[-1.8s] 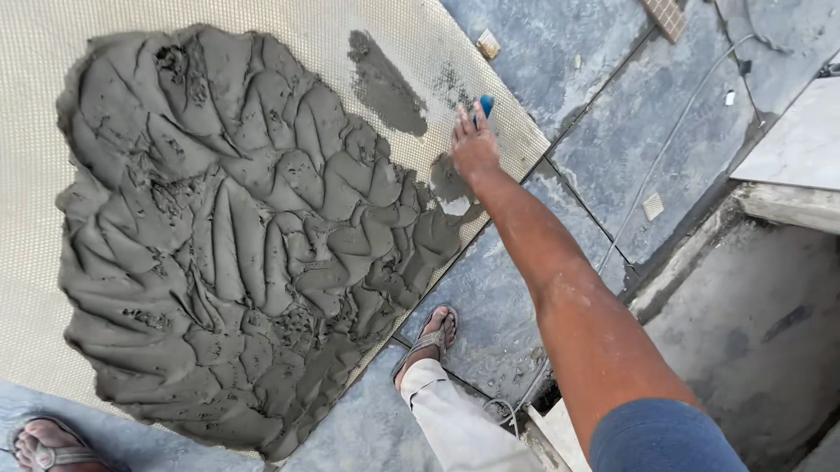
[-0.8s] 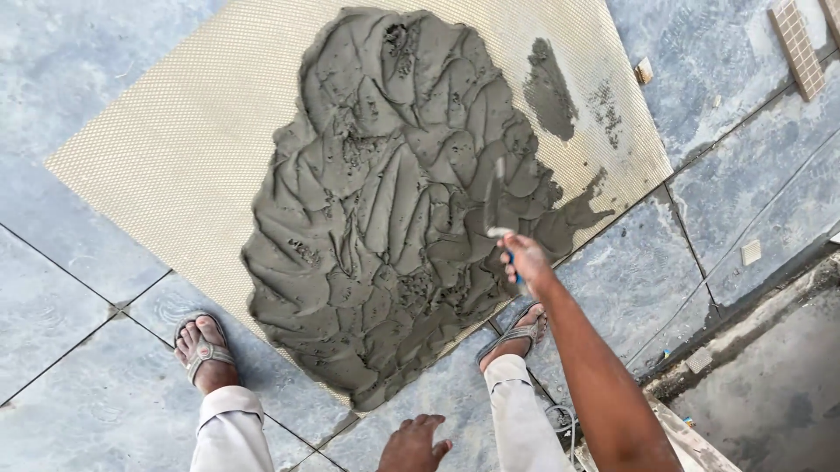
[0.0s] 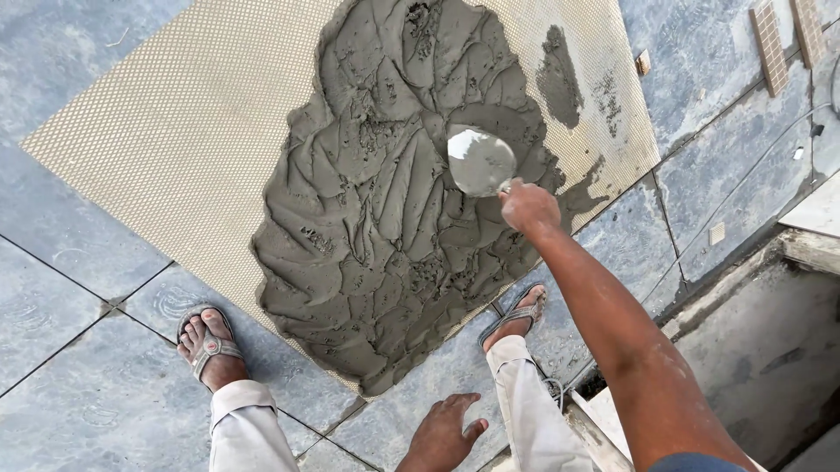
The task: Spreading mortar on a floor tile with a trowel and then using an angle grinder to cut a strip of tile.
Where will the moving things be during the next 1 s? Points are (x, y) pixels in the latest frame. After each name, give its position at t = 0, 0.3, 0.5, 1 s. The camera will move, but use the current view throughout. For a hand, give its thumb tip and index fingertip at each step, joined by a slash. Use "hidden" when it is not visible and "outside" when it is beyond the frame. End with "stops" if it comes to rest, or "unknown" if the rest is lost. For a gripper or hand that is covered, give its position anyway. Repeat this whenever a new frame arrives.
metal trowel with blue handle: (486, 168) (507, 161) (422, 157) (409, 183)
right hand: (499, 194)/(517, 194) (512, 173)/(505, 190) (444, 178)/(444, 198) (421, 194)/(416, 213)

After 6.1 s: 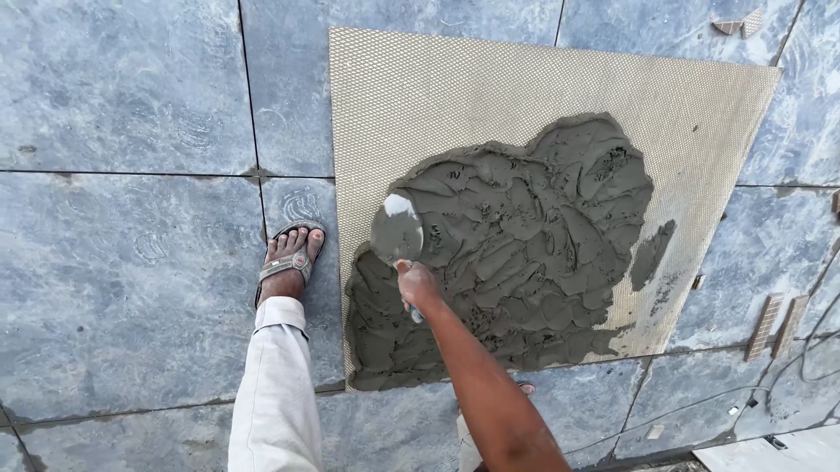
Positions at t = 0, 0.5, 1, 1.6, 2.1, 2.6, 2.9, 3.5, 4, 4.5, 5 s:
metal trowel with blue handle: (399, 240) (394, 275) (408, 291) (414, 250) (425, 266) (422, 267) (399, 261) (403, 279) (441, 283) (471, 295) (471, 320)
right hand: (406, 261)/(408, 278) (404, 293)/(411, 300) (418, 315)/(433, 315) (432, 276)/(446, 269) (441, 282)/(457, 283) (431, 276)/(422, 293) (402, 278)/(405, 298) (411, 302)/(426, 304) (447, 312)/(461, 314) (471, 321)/(481, 328) (474, 346)/(482, 352)

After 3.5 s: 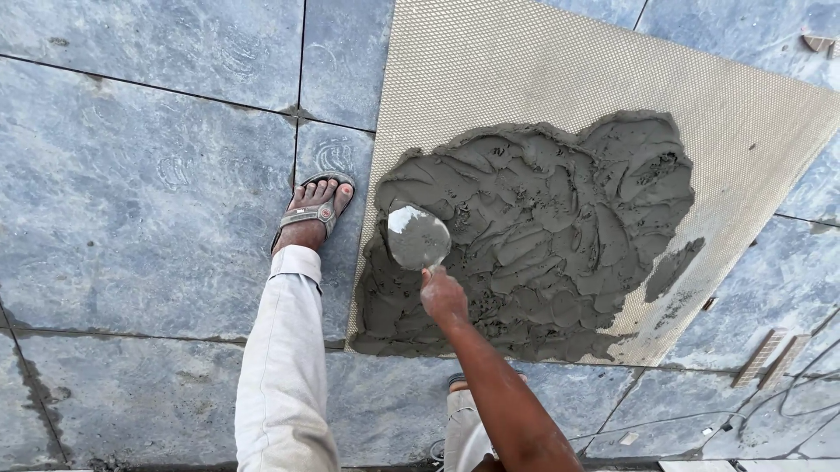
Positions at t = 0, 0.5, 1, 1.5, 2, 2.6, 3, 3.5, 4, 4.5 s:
metal trowel with blue handle: (421, 245) (457, 256) (483, 274) (479, 299) (467, 326) (487, 341) (445, 352) (456, 360) (495, 360) (453, 351)
left hand: (330, 206)/(338, 181) (403, 315)/(402, 299) outside outside outside outside outside outside outside outside
right hand: (426, 270)/(439, 275) (459, 287)/(471, 291) (479, 300)/(487, 308) (477, 324)/(483, 332) (466, 349)/(471, 357) (478, 365)/(481, 374) (451, 373)/(451, 382) (460, 378)/(450, 385) (491, 376)/(478, 386) (442, 372)/(430, 382)

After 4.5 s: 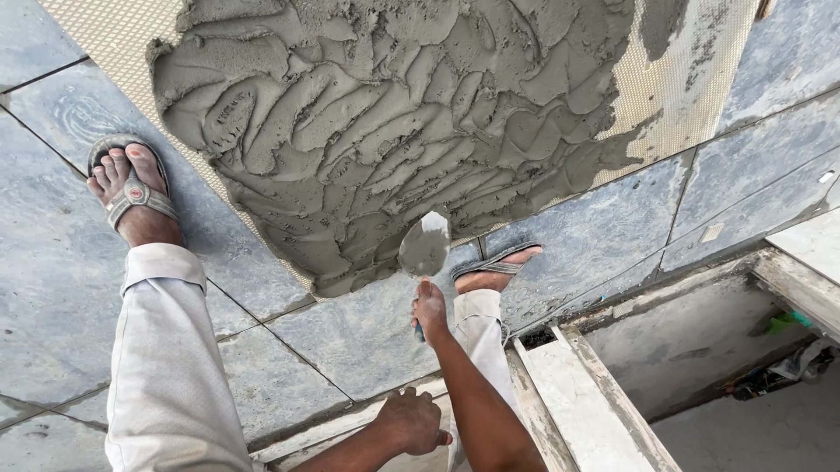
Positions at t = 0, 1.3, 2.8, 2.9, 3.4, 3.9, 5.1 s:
metal trowel with blue handle: (424, 256) (363, 281) (378, 191) (386, 187) (541, 202) (617, 235) (521, 200)
left hand: (452, 445)/(422, 428) (364, 431)/(353, 422) outside/(420, 457) outside/(417, 450) (392, 388)/(376, 365) unknown
right hand: (420, 284)/(413, 299) (365, 310)/(379, 310) (353, 237)/(377, 238) (359, 240)/(385, 242) (523, 253)/(529, 262) (612, 266)/(608, 272) (539, 216)/(545, 221)

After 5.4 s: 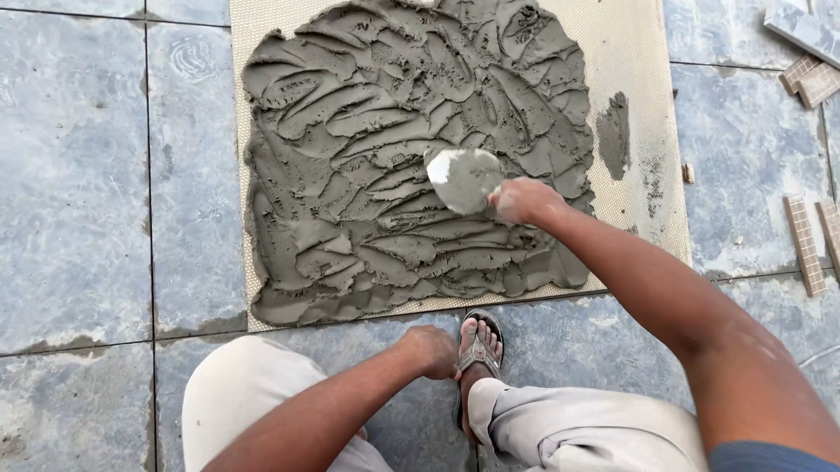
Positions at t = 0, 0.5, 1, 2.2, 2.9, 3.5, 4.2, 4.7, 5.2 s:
metal trowel with blue handle: (471, 184) (463, 142) (493, 168) (520, 239) (502, 294) (542, 286) (554, 305) (577, 312) (549, 332)
left hand: (457, 382)/(439, 362) (441, 355)/(423, 335) (451, 358)/(430, 338) (459, 376)/(444, 352) (460, 386)/(443, 365) (467, 379)/(458, 352) (471, 380)/(471, 340) (470, 380)/(468, 345) (472, 382)/(461, 360)
right hand: (490, 192)/(507, 208) (475, 154)/(489, 162) (498, 180)/(513, 194) (528, 260)/(544, 278) (528, 305)/(540, 327) (560, 307)/(571, 317) (566, 324)/(571, 346) (589, 324)/(593, 349) (569, 358)/(577, 365)

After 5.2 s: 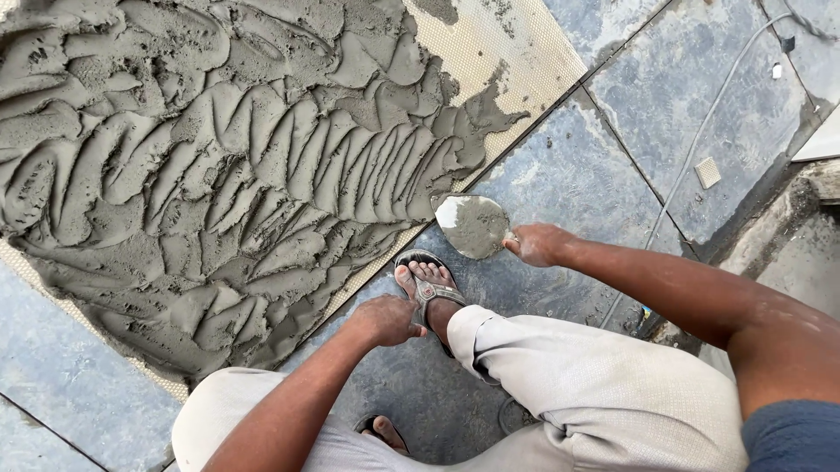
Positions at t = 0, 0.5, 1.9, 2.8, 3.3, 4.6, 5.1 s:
metal trowel with blue handle: (478, 228) (469, 242) (183, 256) (171, 336) (175, 318) (283, 264) (227, 339)
left hand: (424, 338)/(407, 320) (421, 336)/(403, 310) (403, 353)/(390, 339) (391, 366)/(376, 348) (394, 357)/(383, 338) (394, 359)/(384, 329) (395, 358)/(387, 341)
right hand: (506, 242)/(521, 239) (500, 251)/(518, 248) (249, 266)/(269, 249) (187, 328)/(221, 297) (186, 311)/(218, 280) (299, 251)/(329, 234) (248, 326)/(269, 294)

